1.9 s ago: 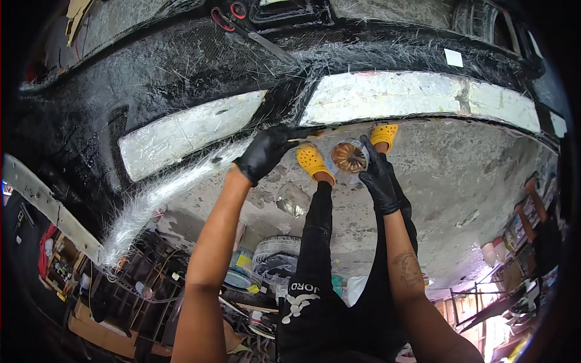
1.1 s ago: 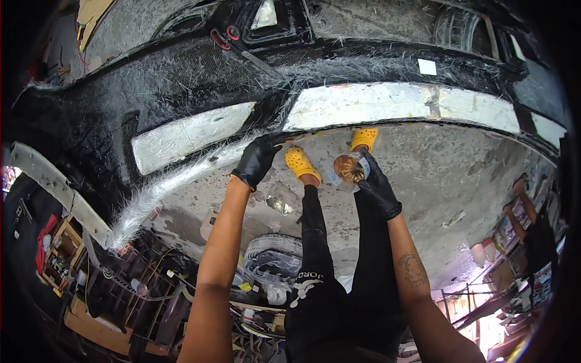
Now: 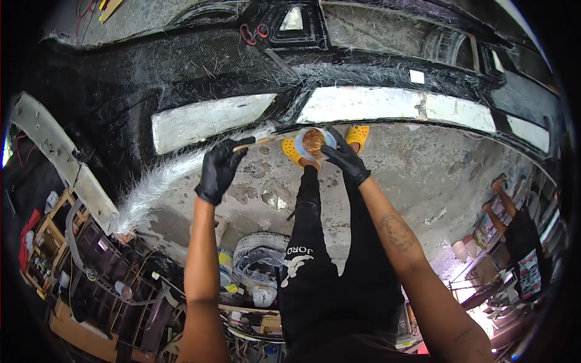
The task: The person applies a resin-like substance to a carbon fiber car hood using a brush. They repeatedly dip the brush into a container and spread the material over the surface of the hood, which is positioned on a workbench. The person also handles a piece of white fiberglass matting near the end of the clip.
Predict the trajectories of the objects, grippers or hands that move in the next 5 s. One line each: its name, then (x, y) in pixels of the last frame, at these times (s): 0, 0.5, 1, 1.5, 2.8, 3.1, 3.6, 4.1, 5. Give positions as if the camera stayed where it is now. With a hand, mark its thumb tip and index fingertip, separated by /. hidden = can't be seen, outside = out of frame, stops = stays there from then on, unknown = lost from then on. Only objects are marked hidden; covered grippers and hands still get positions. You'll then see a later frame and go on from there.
small wooden-handled brush: (261, 142) (242, 147) (244, 145) (251, 159) hidden (272, 131) (233, 145) (237, 159) (211, 159)
clear plastic resin cup with blue label: (314, 142) (283, 140) (298, 145) (272, 153) (328, 168) (341, 163) (343, 164) (333, 164) (262, 144)
left hand: (246, 152)/(250, 141) (233, 154)/(236, 146) (235, 153)/(240, 146) (247, 165)/(248, 155) (261, 136)/(259, 139) (272, 135)/(273, 134) (229, 146)/(231, 141) (233, 169)/(240, 158) (200, 168)/(202, 160)
right hand: (322, 149)/(327, 129) (285, 146)/(297, 123) (303, 153)/(314, 130) (268, 167)/(279, 132) (334, 183)/(344, 146) (347, 176)/(354, 142) (351, 177)/(355, 142) (340, 179)/(343, 141) (264, 153)/(278, 127)

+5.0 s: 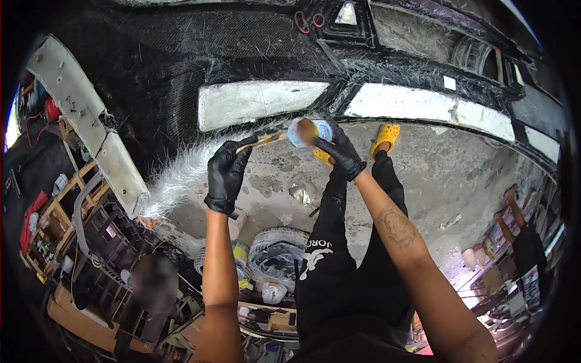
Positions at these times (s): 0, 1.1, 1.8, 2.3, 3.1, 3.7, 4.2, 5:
small wooden-handled brush: (261, 142) (302, 128) (327, 123) (291, 132) (322, 123) (334, 129) (310, 124) (288, 128)
clear plastic resin cup with blue label: (310, 132) (388, 158) (399, 155) (396, 157) (375, 164) (375, 166) (386, 168) (372, 169)
left hand: (249, 151)/(251, 142) (313, 132)/(312, 121) (324, 126)/(325, 126) (289, 136)/(291, 128) (318, 121)/(317, 125) (338, 130)/(343, 121) (308, 125)/(308, 121) (284, 127)/(283, 125)
right hand: (313, 142)/(325, 117) (398, 169)/(396, 140) (410, 166)/(406, 137) (407, 166)/(403, 138) (384, 176)/(386, 147) (384, 178)/(387, 147) (393, 178)/(396, 149) (378, 182)/(384, 150)

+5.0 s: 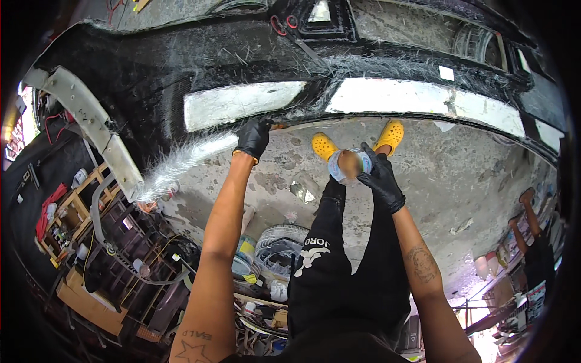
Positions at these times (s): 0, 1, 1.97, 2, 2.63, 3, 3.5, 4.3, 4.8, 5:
small wooden-handled brush: (273, 126) (257, 141) (246, 131) (248, 132) (247, 134) (255, 130) (264, 128) (275, 124) (275, 119) (267, 125)
clear plastic resin cup with blue label: (350, 165) (306, 136) (337, 137) (338, 139) (360, 158) (366, 157) (368, 158) (372, 154) stops
left hand: (269, 126)/(269, 123) (249, 146)/(251, 141) (247, 136)/(247, 128) (247, 137)/(248, 130) (240, 138)/(240, 134) (250, 131)/(252, 125) (262, 127)/(264, 123) (272, 124)/(272, 122) (268, 121)/(267, 130) (259, 124)/(261, 128)
right hand: (355, 178)/(365, 146) (308, 143)/(319, 119) (341, 146)/(350, 125) (345, 149)/(353, 127) (368, 165)/(373, 143) (375, 165)/(378, 141) (377, 166)/(379, 139) (383, 163)/(383, 136) (386, 163)/(384, 137) unknown

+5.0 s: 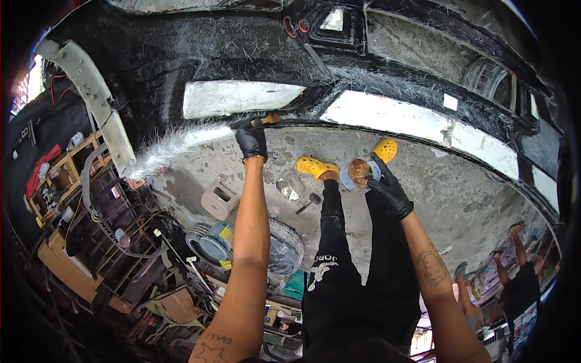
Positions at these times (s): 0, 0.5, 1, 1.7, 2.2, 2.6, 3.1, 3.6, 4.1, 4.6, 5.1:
small wooden-handled brush: (264, 121) (252, 130) (301, 142) (247, 125) (285, 124) (307, 118) (305, 118) (311, 112) (276, 115) (223, 124) (210, 128)
clear plastic resin cup with blue label: (359, 169) (352, 165) (319, 142) (312, 136) (347, 161) (370, 169) (369, 169) (366, 173) (362, 175) (344, 178) (309, 178)
left hand: (256, 119)/(258, 123) (243, 131)/(244, 130) (299, 148)/(304, 139) (244, 126)/(245, 120) (297, 132)/(294, 120) (303, 124)/(306, 120) (297, 122)/(302, 124) (295, 113)/(297, 113) (275, 118)/(274, 113) (218, 131)/(220, 130) (205, 135)/(207, 126)

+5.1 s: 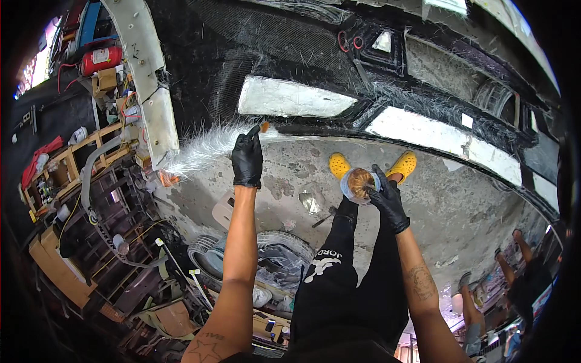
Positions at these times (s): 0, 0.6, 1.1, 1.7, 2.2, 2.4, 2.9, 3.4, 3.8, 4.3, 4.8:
small wooden-handled brush: (260, 130) (315, 158) (305, 131) (252, 128) (249, 129) (248, 130) (268, 130) (288, 128) (281, 149) (246, 135) (250, 129)
clear plastic resin cup with blue label: (360, 185) (353, 172) (321, 136) (308, 139) (322, 154) (318, 163) (291, 176) (290, 161) (286, 154) (289, 156) (291, 161)
left hand: (253, 136)/(256, 127) (301, 165)/(308, 152) (288, 133)/(300, 128) (244, 139)/(250, 135) (238, 127)/(243, 126) (257, 127)/(258, 126) (285, 130)/(285, 123) (294, 126)/(294, 122) (271, 149)/(286, 155) (233, 136)/(241, 136) (245, 132)/(253, 129)
right hand: (368, 194)/(375, 167) (358, 181)/(368, 160) (318, 143)/(330, 123) (306, 147)/(324, 134) (319, 166)/(339, 152) (314, 173)/(336, 162) (289, 188)/(310, 180) (286, 171)/(307, 164) (277, 158)/(301, 151) (284, 164)/(307, 162) (286, 172)/(308, 167)

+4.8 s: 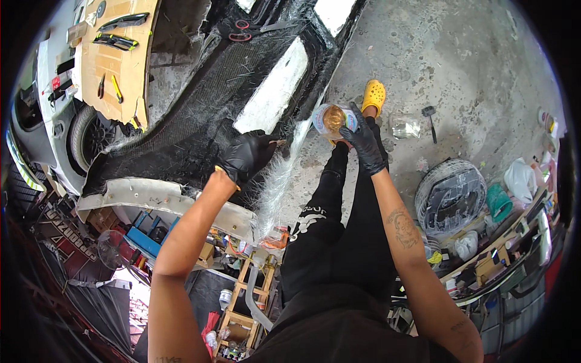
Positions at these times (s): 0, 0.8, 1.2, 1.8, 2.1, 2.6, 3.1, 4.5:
small wooden-handled brush: (277, 142) (289, 154) (300, 130) (283, 143) (287, 157) (298, 126) (306, 104) (280, 115)
clear plastic resin cup with blue label: (334, 120) (336, 122) (323, 122) (324, 112) (327, 110) (350, 113) (353, 111) (326, 110)
left hand: (276, 148)/(279, 140) (284, 152)/(283, 151) (293, 139)/(304, 125) (277, 155)/(281, 147) (282, 158)/(285, 152) (299, 113)/(295, 113) (303, 100)/(299, 99) (273, 114)/(276, 109)
right hand: (340, 130)/(350, 106) (341, 131)/(349, 105) (329, 131)/(335, 105) (330, 122)/(337, 98) (333, 119)/(340, 95) (359, 120)/(364, 97) (364, 118)/(369, 95) (334, 118)/(340, 90)

